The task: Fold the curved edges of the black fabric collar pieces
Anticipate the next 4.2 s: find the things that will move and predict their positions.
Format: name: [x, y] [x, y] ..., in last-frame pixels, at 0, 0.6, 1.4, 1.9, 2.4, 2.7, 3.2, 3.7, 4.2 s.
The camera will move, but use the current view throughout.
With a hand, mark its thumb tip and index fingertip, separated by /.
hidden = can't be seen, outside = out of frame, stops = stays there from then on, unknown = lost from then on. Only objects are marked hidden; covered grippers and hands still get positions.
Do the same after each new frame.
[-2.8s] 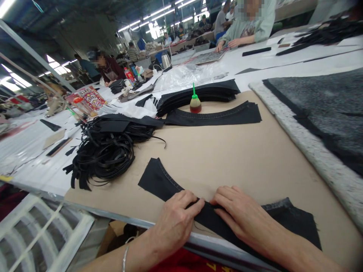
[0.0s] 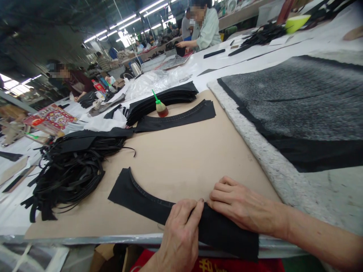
black fabric collar piece: [184, 218] [177, 218] [179, 219] [178, 218] [177, 217] [177, 217] [176, 217] stops
left hand: [195, 218]/[206, 202] [203, 212]/[212, 200] [214, 221]/[226, 203] [215, 220]/[227, 201] [213, 219]/[229, 199] [213, 221]/[226, 198] [212, 219]/[227, 197] [215, 215]/[232, 197] [222, 215]/[231, 200]
right hand: [215, 209]/[215, 212] [217, 208]/[212, 201] [233, 205]/[221, 201] [236, 203]/[235, 208] [244, 202]/[232, 203] [246, 202]/[232, 203] [254, 203]/[235, 202] [254, 206]/[237, 202] [258, 219]/[230, 201]

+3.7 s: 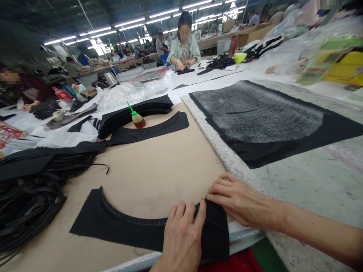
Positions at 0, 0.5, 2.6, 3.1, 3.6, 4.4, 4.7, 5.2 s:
black fabric collar piece: [151, 233] [151, 233] [143, 236] [130, 229] [151, 160] [140, 133] [167, 126] [167, 126]
left hand: [191, 221]/[204, 199] [197, 219]/[204, 202] [142, 239]/[148, 218] [103, 214]/[106, 200] [98, 158]/[97, 158] [136, 137]/[139, 132] [194, 144]/[203, 137] [221, 140]/[233, 130]
right hand: [220, 204]/[208, 203] [224, 215]/[202, 203] unknown

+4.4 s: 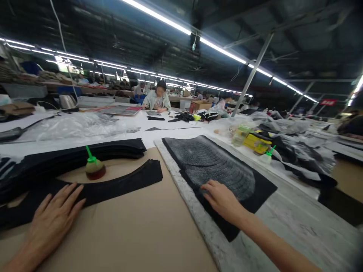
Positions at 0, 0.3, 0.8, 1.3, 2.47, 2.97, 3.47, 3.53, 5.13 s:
black fabric collar piece: [91, 193] [118, 184] stops
black fabric collar piece: [255, 201] [255, 201] [260, 201] [256, 200] hidden hidden outside outside hidden
left hand: [82, 203]/[91, 191] [173, 219]/[183, 206] [198, 204]/[207, 191] [209, 201]/[212, 196] [263, 199]/[264, 203] [262, 194]/[264, 196] [314, 201]/[298, 204] [317, 203]/[296, 207] unknown
right hand: [203, 194]/[198, 192] [229, 216]/[220, 205] [229, 211]/[224, 216] [250, 202]/[246, 206] unknown

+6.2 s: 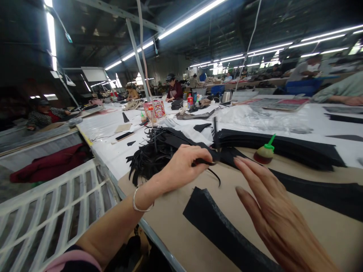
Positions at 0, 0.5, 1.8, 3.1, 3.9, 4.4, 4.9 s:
black fabric collar piece: [247, 253] [247, 253] outside outside outside outside outside
thin black strip: [214, 160] [290, 269] outside [277, 268] [275, 267] [274, 267] [279, 271]
left hand: [205, 163]/[210, 165] [262, 255]/[276, 265] [268, 264]/[272, 271] [255, 246]/[258, 254] [255, 246]/[256, 253] [254, 244]/[255, 253] [264, 255]/[273, 260]
right hand: [240, 188]/[233, 164] outside outside outside outside outside outside

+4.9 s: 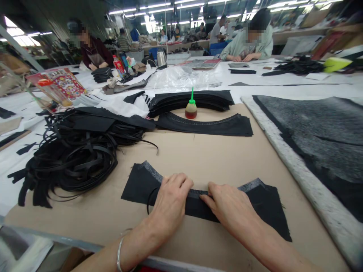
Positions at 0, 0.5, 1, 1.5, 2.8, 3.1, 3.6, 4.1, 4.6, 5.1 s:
black fabric collar piece: [199, 205] [199, 204] [199, 203] [199, 204] [199, 205] [199, 205] [199, 205] [207, 207] [206, 206] [205, 205]
thin black strip: [196, 196] [195, 194] [195, 195] [196, 195] [192, 195] [192, 195] [192, 195] [204, 199] [203, 197] [202, 196]
left hand: [187, 192]/[193, 191] [187, 209]/[207, 199] [193, 209]/[209, 199] [201, 209]/[217, 201] [215, 215]/[235, 201] [217, 214]/[235, 201] [220, 217]/[235, 201] [215, 217]/[223, 202] [157, 187]/[162, 187] [158, 182]/[162, 179]
right hand: [206, 194]/[212, 198] [228, 196]/[235, 203] [233, 197]/[236, 204] [230, 196]/[240, 200] [256, 189]/[259, 193] [259, 188]/[261, 190] [261, 185]/[262, 187] [233, 207]/[221, 201] [206, 206]/[189, 197] [210, 207]/[188, 195]

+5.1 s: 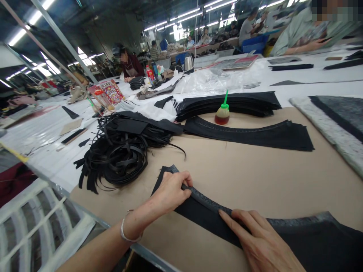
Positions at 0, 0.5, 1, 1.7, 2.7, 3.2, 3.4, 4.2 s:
black fabric collar piece: [245, 232] [244, 232] [241, 231] [224, 222] [208, 215] stops
thin black strip: [241, 220] [241, 220] [239, 219] [225, 213] [211, 207] stops
left hand: [187, 191]/[191, 189] [187, 189]/[190, 188] [188, 190]/[189, 188] [177, 178]/[180, 175] [173, 173]/[174, 168] [172, 170]/[174, 166] [172, 171]/[174, 166] [165, 177]/[175, 175]
right hand: [252, 237]/[221, 213] [249, 237]/[220, 213] [238, 233]/[212, 209] [210, 219]/[195, 198] [188, 201]/[178, 183] [188, 202]/[178, 182] [187, 202]/[178, 182] [186, 195]/[177, 180]

